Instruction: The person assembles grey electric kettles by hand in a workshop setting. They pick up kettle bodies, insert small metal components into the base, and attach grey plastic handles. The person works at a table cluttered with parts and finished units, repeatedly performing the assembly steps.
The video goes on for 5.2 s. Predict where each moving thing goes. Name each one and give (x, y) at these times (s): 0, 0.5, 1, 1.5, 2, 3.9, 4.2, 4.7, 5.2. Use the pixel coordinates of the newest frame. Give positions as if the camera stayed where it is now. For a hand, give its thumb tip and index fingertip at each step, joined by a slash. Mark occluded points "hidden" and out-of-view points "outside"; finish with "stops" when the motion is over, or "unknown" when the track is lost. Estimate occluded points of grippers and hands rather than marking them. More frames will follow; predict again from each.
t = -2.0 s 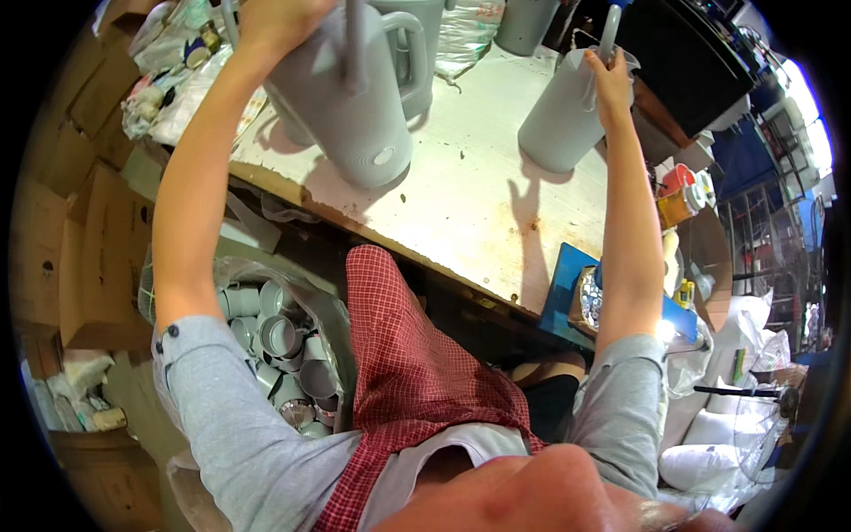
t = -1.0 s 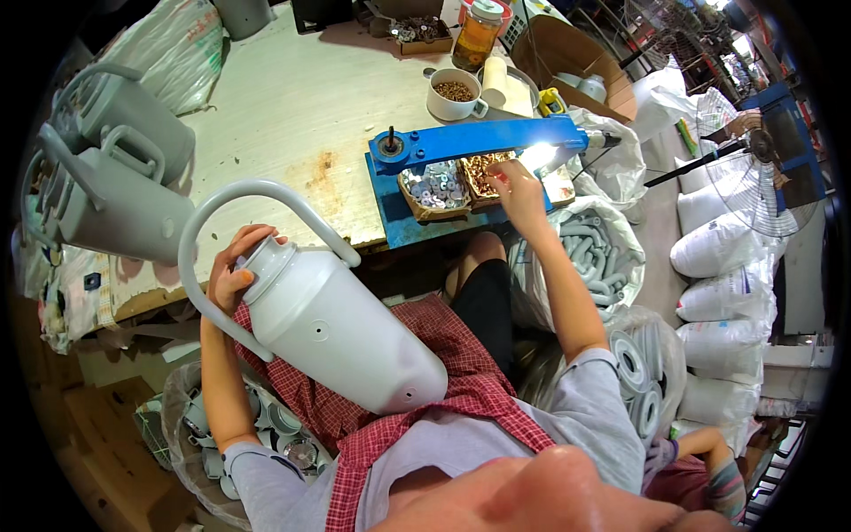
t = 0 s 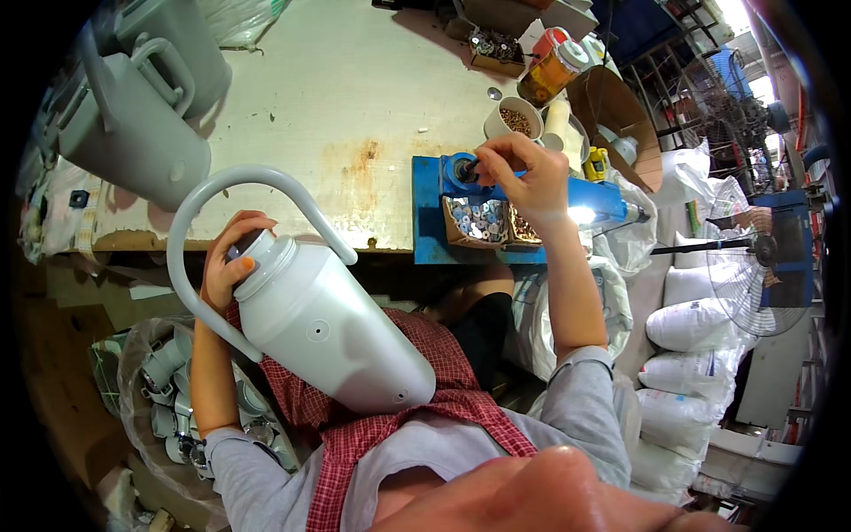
grey kettle body: (335, 323) (341, 331) (346, 329) (312, 316) (294, 233) (468, 189) (478, 192) (497, 183) (484, 178)
grey plastic side handle: hidden hidden hidden hidden hidden hidden (621, 281) (580, 167) (524, 119)
small silver washer: hidden hidden hidden (492, 219) (483, 156) hidden hidden hidden hidden
left hand: (252, 266)/(271, 231) (260, 264)/(275, 230) (259, 260)/(253, 269) (167, 284)/(190, 288) (145, 283)/(165, 263) (324, 174)/(331, 164) (337, 183)/(342, 171) (416, 194)/(414, 181) (424, 194)/(417, 175)
right hand: (482, 156)/(484, 154) (479, 153)/(476, 151) (482, 211)/(479, 207) (503, 219)/(502, 213) (502, 173)/(506, 151) (565, 288)/(564, 280) (623, 287)/(633, 277) (564, 187)/(567, 149) (520, 137)/(531, 93)

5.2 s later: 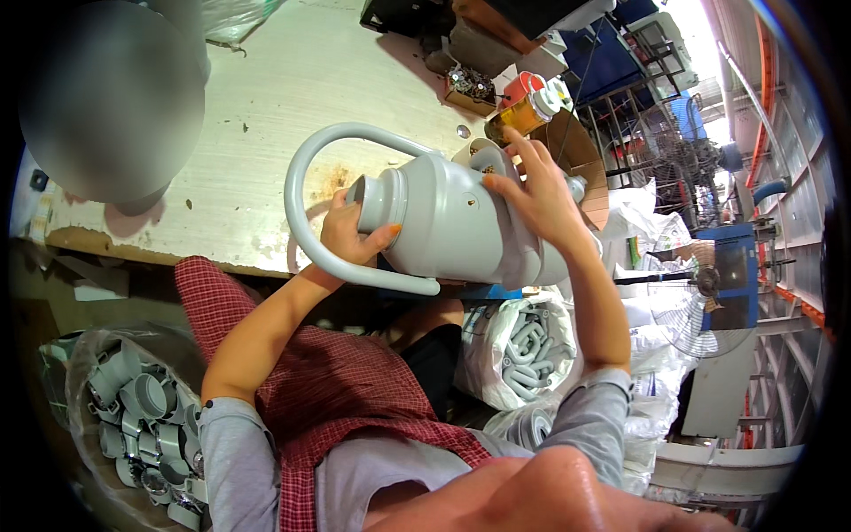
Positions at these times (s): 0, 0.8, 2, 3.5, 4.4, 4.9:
grey kettle body: (459, 221) (451, 225) (445, 224) (246, 247) (238, 259) (262, 255)
grey plastic side handle: (503, 168) (506, 197) (502, 198) (170, 162) (130, 161) (176, 160)
left hand: (400, 232)/(391, 211) (407, 234)/(385, 218) (406, 236)/(390, 216) (106, 351)/(114, 321) (98, 365)/(113, 324) (108, 348)/(131, 307)
right hand: (498, 185)/(511, 142) (503, 211)/(498, 177) (494, 214)/(489, 179) (500, 259)/(497, 247) (445, 267)/(440, 254) (437, 258)/(432, 249)

